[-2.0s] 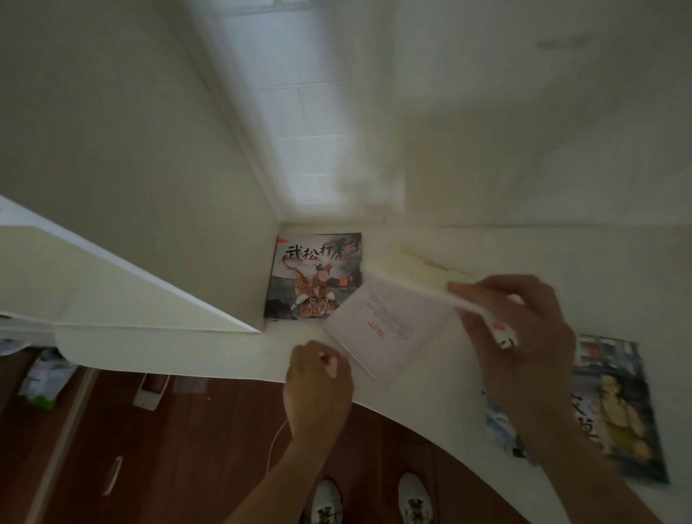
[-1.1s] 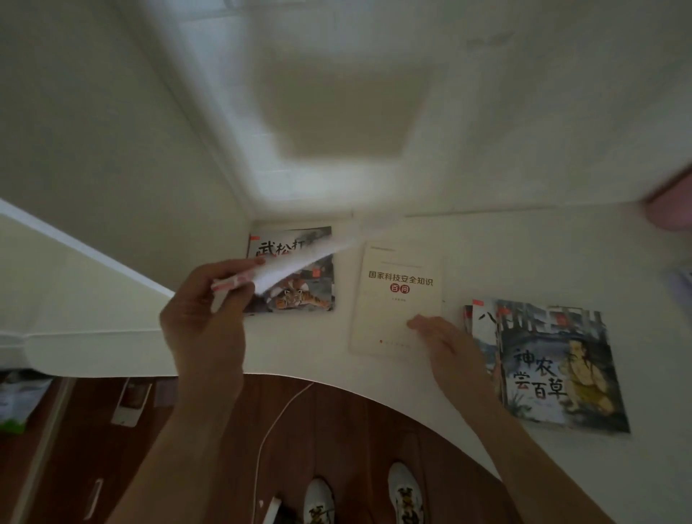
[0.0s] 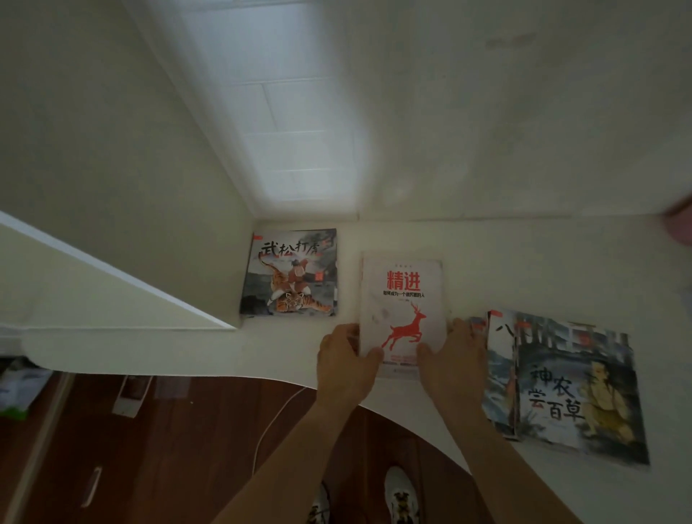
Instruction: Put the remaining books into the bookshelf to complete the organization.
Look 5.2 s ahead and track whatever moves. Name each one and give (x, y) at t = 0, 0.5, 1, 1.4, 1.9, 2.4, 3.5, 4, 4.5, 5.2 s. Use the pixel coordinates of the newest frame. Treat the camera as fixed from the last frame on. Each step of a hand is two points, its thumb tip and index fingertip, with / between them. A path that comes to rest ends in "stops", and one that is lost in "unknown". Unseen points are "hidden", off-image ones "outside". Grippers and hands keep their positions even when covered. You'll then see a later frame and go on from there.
white book with red deer cover: (403, 313) (376, 319) (414, 321) stops
stack of picture books with tiger cover: (291, 272) (291, 272) (303, 276) (301, 276) (319, 279) (320, 277) (312, 308) (564, 378) (586, 392) (572, 411)
stack of picture books with yellow-robed man cover: (571, 387) (571, 387) (571, 387) (571, 387) (571, 387) (571, 387) (571, 387) (571, 387) (571, 387) (548, 362)
left hand: (382, 344)/(367, 330) (316, 304)/(314, 313) (305, 310)/(277, 296) (290, 279)/(269, 283) (300, 291)/(263, 292) (313, 289)/(274, 282) (298, 331)/(291, 313) (525, 393)/(498, 356) (530, 377)/(501, 374) (561, 414)/(526, 409)
right hand: (419, 345)/(442, 335) (402, 334)/(420, 322) (335, 283)/(340, 276) (324, 309)/(328, 277) (342, 314)/(349, 282) (341, 314)/(351, 280) (333, 319)/(343, 299) (593, 395)/(618, 375) (604, 396)/(625, 400) (585, 404)/(598, 414)

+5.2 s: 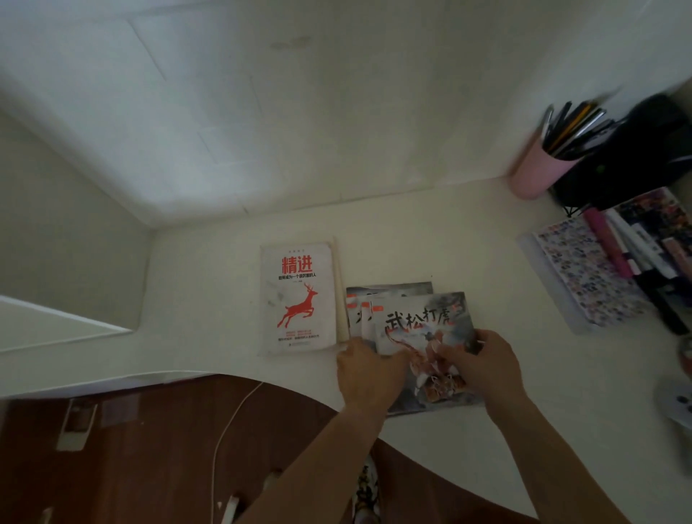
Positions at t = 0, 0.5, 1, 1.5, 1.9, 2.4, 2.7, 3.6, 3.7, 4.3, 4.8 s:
cream-colored book: (339, 294) (339, 294) (339, 294) (339, 294) (339, 294) (339, 294) (339, 294) (294, 278) (296, 279) hidden hidden
stack of picture books with tiger cover: (426, 348) (425, 346) (445, 333) (440, 322) stops
stack of picture books with yellow-robed man cover: (365, 305) (368, 309) (437, 274) (447, 294) (444, 295) hidden hidden hidden hidden hidden hidden
left hand: (407, 350)/(383, 352) (416, 347)/(365, 348) (412, 351)/(402, 313) (419, 344)/(392, 266) (410, 341)/(396, 306) (431, 334)/(384, 308) (300, 289)/(267, 285) (265, 318)/(260, 287) (267, 317)/(257, 285) unknown
right hand: (429, 339)/(448, 347) (434, 342)/(448, 343) (451, 347)/(468, 304) (455, 347)/(476, 294) (440, 343)/(457, 307) (446, 319)/(465, 340) (355, 298)/(377, 275) (300, 309)/(306, 279) (295, 310)/(309, 280) unknown

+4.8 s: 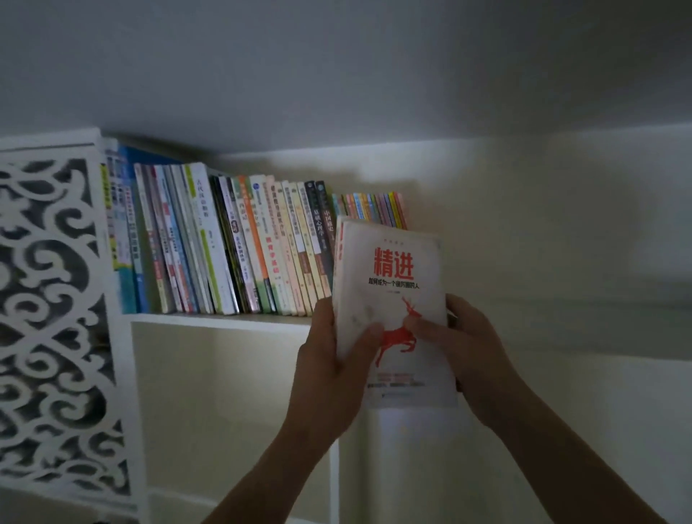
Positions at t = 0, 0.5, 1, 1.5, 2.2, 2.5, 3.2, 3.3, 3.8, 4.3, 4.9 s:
cream-colored book: (406, 309) (324, 202) hidden hidden hidden hidden hidden hidden hidden hidden hidden
white book with red deer cover: (394, 313) (366, 230) (446, 223) (432, 254) (431, 258) (420, 214) stops
left hand: (376, 325)/(362, 311) (366, 252)/(344, 241) (458, 260)/(441, 249) (441, 286)/(413, 230) (433, 294)/(411, 245) (451, 342)/(432, 304) outside outside outside outside outside
right hand: (407, 322)/(413, 301) (402, 244)/(408, 228) (440, 241)/(431, 235) (431, 293)/(428, 255) (434, 290)/(436, 287) (465, 360)/(467, 330) outside outside outside outside outside

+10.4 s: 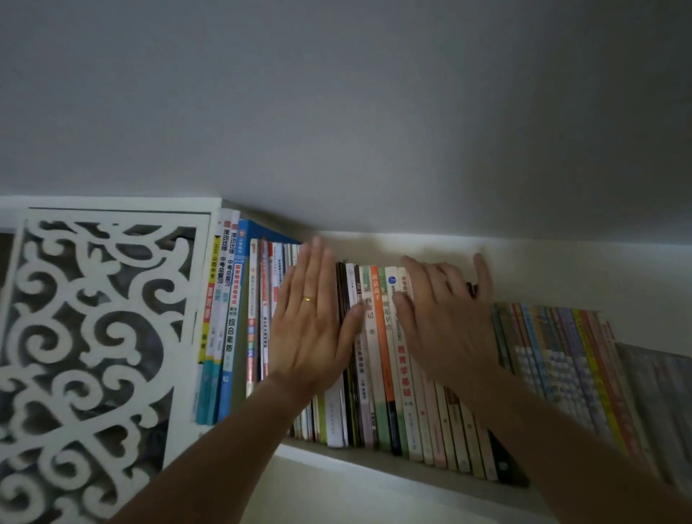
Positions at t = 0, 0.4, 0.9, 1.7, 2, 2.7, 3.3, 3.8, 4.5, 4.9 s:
left hand: (356, 300)/(327, 250) (328, 315)/(316, 264) (346, 369)/(327, 295) (267, 369)/(261, 317) (267, 366)/(262, 315) (241, 384)/(239, 330) (209, 390)/(210, 354) (372, 402)/(367, 334) (492, 432)/(514, 374) (530, 440)/(540, 387)
right hand: (404, 291)/(417, 265) (365, 286)/(373, 266) (337, 268)/(347, 244) (297, 278)/(323, 247) (298, 271)/(320, 238) (238, 317)/(253, 260) (241, 387)/(251, 294) (398, 351)/(428, 295) (579, 405)/(611, 331) (613, 418)/(639, 352)

